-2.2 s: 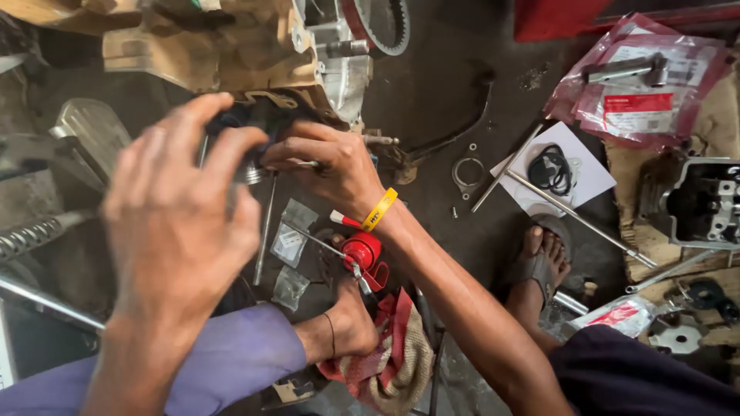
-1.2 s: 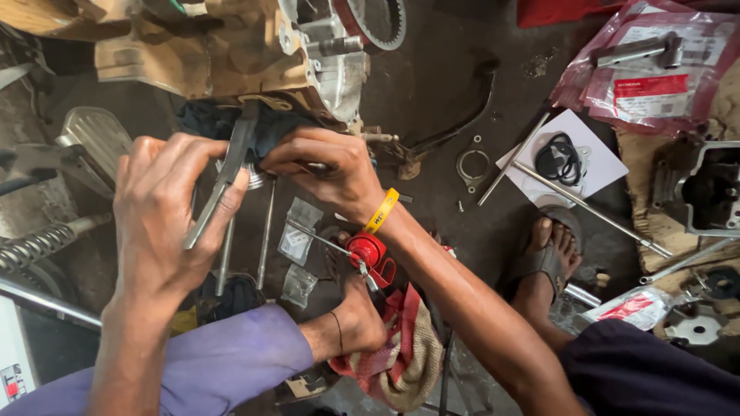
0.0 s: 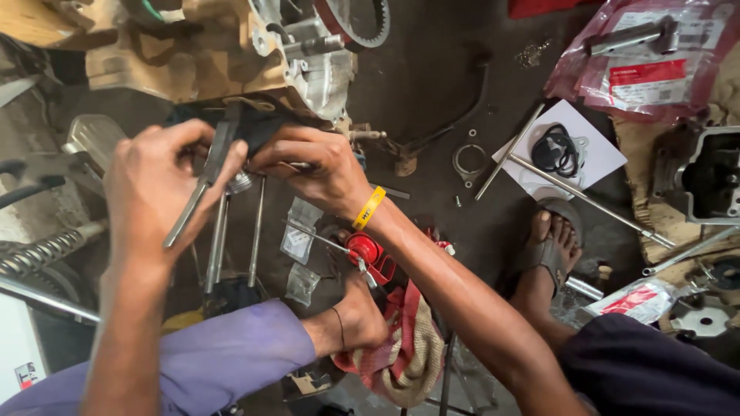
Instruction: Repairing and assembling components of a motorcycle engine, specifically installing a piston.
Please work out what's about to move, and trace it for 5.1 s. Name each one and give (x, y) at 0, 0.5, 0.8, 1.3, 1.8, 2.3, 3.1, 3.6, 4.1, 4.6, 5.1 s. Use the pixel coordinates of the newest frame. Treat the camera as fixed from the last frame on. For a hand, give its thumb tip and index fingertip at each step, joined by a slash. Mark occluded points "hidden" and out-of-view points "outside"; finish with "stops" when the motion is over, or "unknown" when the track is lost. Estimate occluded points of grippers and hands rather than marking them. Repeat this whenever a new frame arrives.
small flat screwdriver: (303, 168) (303, 163) (301, 157) (311, 151) (303, 133) (304, 134) (302, 134) (306, 140) (306, 179) (307, 162) (303, 162)
silver piston: (235, 181) (219, 176) (215, 175) (214, 174) (215, 174) (216, 175) (218, 175) (218, 175) (218, 176) (211, 175) (209, 171)
long black cam chain guide: (212, 173) (231, 176) (229, 175) (226, 175) (227, 175) (227, 177) (228, 177) (230, 177) (231, 179) (224, 179) (221, 176)
left hand: (242, 149)/(212, 140) (249, 179)/(224, 154) (249, 175)/(223, 151) (249, 174)/(224, 154) (248, 176)/(225, 153) (246, 178)/(226, 155) (246, 177)/(226, 156) (248, 175)/(226, 159) (255, 177)/(222, 158) (249, 174)/(219, 164) (250, 173)/(218, 158)
right hand: (267, 172)/(257, 162) (267, 169)/(258, 162) (265, 168)/(262, 154) (262, 166)/(259, 151) (265, 163)/(264, 159) (260, 166)/(257, 168) (259, 160)/(267, 171) (262, 164)/(261, 165) (286, 183)/(260, 161) (291, 173)/(261, 159) (293, 175)/(262, 160)

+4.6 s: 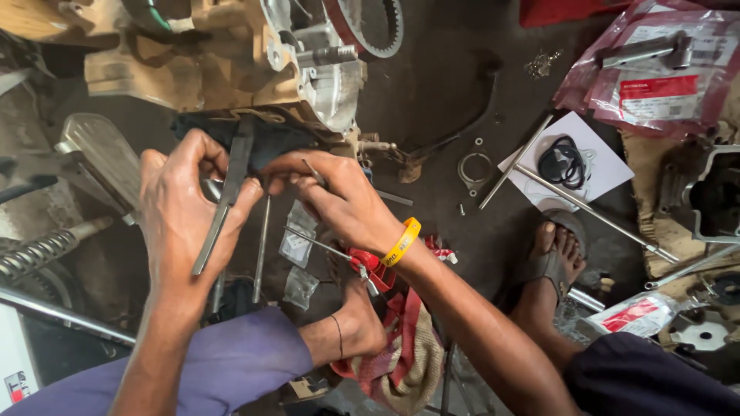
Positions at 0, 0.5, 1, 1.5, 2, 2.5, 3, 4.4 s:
small flat screwdriver: (316, 174) (312, 174) (286, 176) (299, 167) (284, 169) (295, 169) (306, 168) (321, 166)
silver piston: (216, 188) (215, 184) (222, 182) (221, 179) (223, 178) (222, 172) (219, 173) (219, 179)
left hand: (255, 187)/(225, 176) (257, 185)/(223, 171) (254, 176)/(222, 169) (254, 176)/(216, 171) (260, 174)/(220, 167) (261, 177)/(192, 118) (261, 176)/(193, 121) (260, 173)/(188, 122)
right hand: (300, 185)/(268, 171) (302, 188)/(270, 172) (309, 193)/(291, 172) (295, 176)/(286, 165) (296, 181)/(292, 164) (315, 189)/(292, 150) (297, 176)/(290, 157) (311, 178)/(280, 165)

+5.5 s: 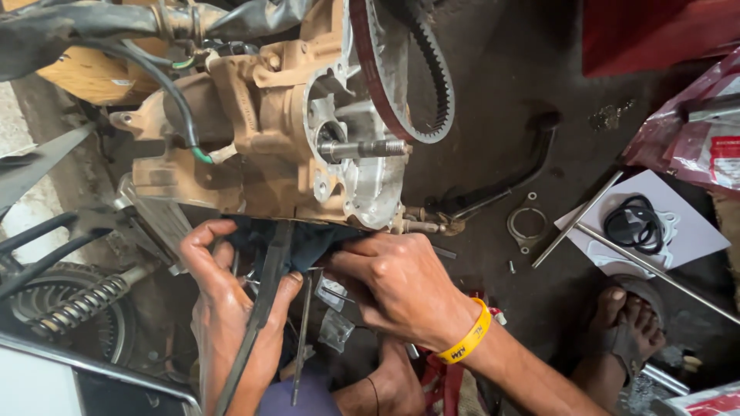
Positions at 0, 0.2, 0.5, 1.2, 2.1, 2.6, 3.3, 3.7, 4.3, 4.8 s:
small flat screwdriver: (317, 269) hidden hidden hidden hidden (329, 270) hidden hidden (350, 264) hidden
silver piston: (253, 284) (253, 285) (255, 282) (256, 281) (255, 287) (254, 291) (267, 291) (264, 292) (270, 287) (272, 288)
long black cam chain guide: (261, 310) (263, 311) (264, 310) (270, 306) (260, 296) (272, 307) (280, 314) (278, 313) (284, 310) (286, 313)
left hand: (297, 275)/(227, 227) (298, 276)/(227, 228) (299, 278)/(227, 228) (297, 273)/(227, 229) (268, 279)/(195, 254) (285, 272)/(218, 233) (305, 274)/(233, 229) (300, 275)/(235, 228) (304, 280)/(246, 228) (309, 280)/(248, 231)
right hand: (359, 295)/(331, 265) (358, 298)/(329, 266) (350, 301)/(331, 275) (335, 309)/(337, 288) (312, 288)/(297, 270) (345, 283)/(317, 261) (361, 289)/(335, 264) (354, 281)/(333, 264) (367, 290)/(329, 267) (377, 284)/(336, 265)

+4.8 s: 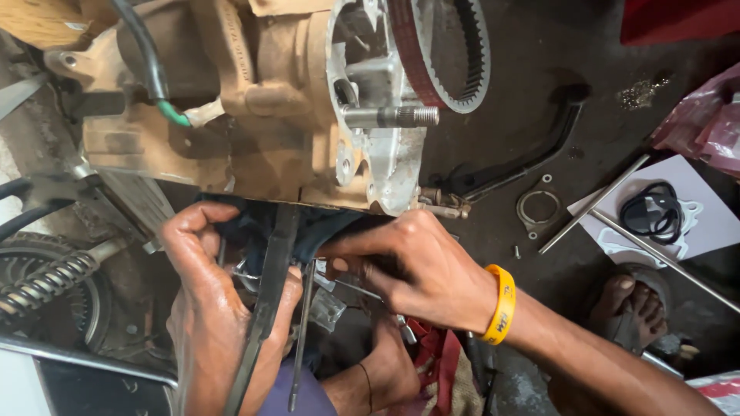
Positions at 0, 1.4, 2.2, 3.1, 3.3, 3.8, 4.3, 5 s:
small flat screwdriver: hidden hidden hidden hidden hidden (300, 287) (309, 244) (316, 252)
long black cam chain guide: (266, 310) (267, 311) (225, 306) (233, 286) (229, 293) (242, 286) (250, 298) (259, 303)
left hand: (294, 270)/(217, 211) (287, 263)/(227, 211) (254, 268)/(178, 245) (243, 259)/(186, 240) (239, 266)/(171, 248) (261, 263)/(178, 226) (275, 266)/(198, 216) (284, 260)/(216, 207)
right hand: (375, 274)/(327, 253) (338, 317)/(317, 277) (290, 285)/(284, 260) (280, 301)/(303, 277) (286, 257)/(296, 241) (321, 312)/(288, 275) (343, 271)/(326, 239) (344, 266)/(321, 252)

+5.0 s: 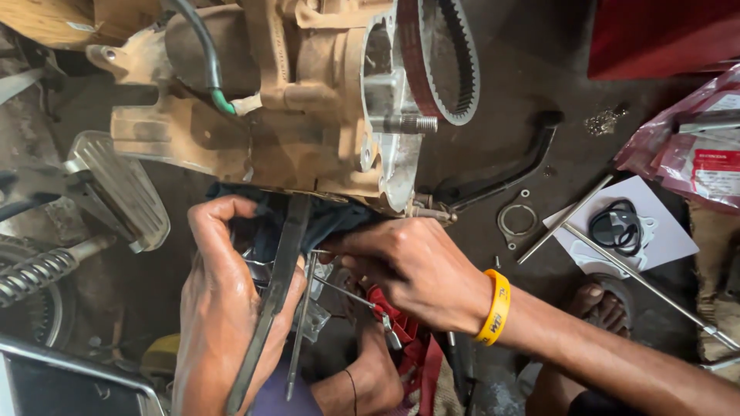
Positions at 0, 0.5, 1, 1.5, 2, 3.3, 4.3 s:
left hand: (299, 258)/(240, 205) (301, 261)/(243, 206) (298, 260)/(242, 206) (299, 265)/(244, 215) (299, 270)/(246, 222) (286, 284)/(229, 219) (274, 277)/(221, 231)
right hand: (354, 266)/(331, 253) (357, 259)/(338, 246) (361, 265)/(336, 247) (369, 297)/(375, 277) (354, 271)/(328, 245) (321, 301)/(312, 275) (334, 274)/(325, 255)

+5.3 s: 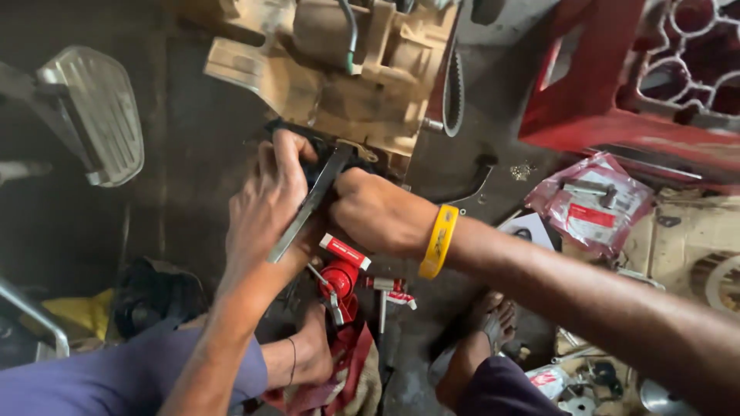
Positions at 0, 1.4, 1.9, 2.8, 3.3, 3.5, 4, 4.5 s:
small flat screwdriver: hidden (381, 198) (361, 201) hidden hidden hidden (395, 204) (379, 187)
long black cam chain guide: (313, 201) (324, 218) (329, 213) (336, 213) (312, 211) (316, 215) (325, 218) (327, 216)
left hand: (318, 189)/(299, 153) (338, 206)/(317, 153) (346, 196)/(327, 153) (350, 195)/(331, 153) (348, 200)/(315, 156) (346, 193)/(309, 155) (342, 200)/(319, 156) (346, 197)/(320, 155)
right hand: (348, 225)/(358, 225) (388, 215)/(357, 189) (370, 211)/(364, 197) (387, 234)/(362, 198) (366, 237)/(385, 228) (376, 235)/(386, 220) (379, 208)/(367, 191) (354, 195)/(353, 196)

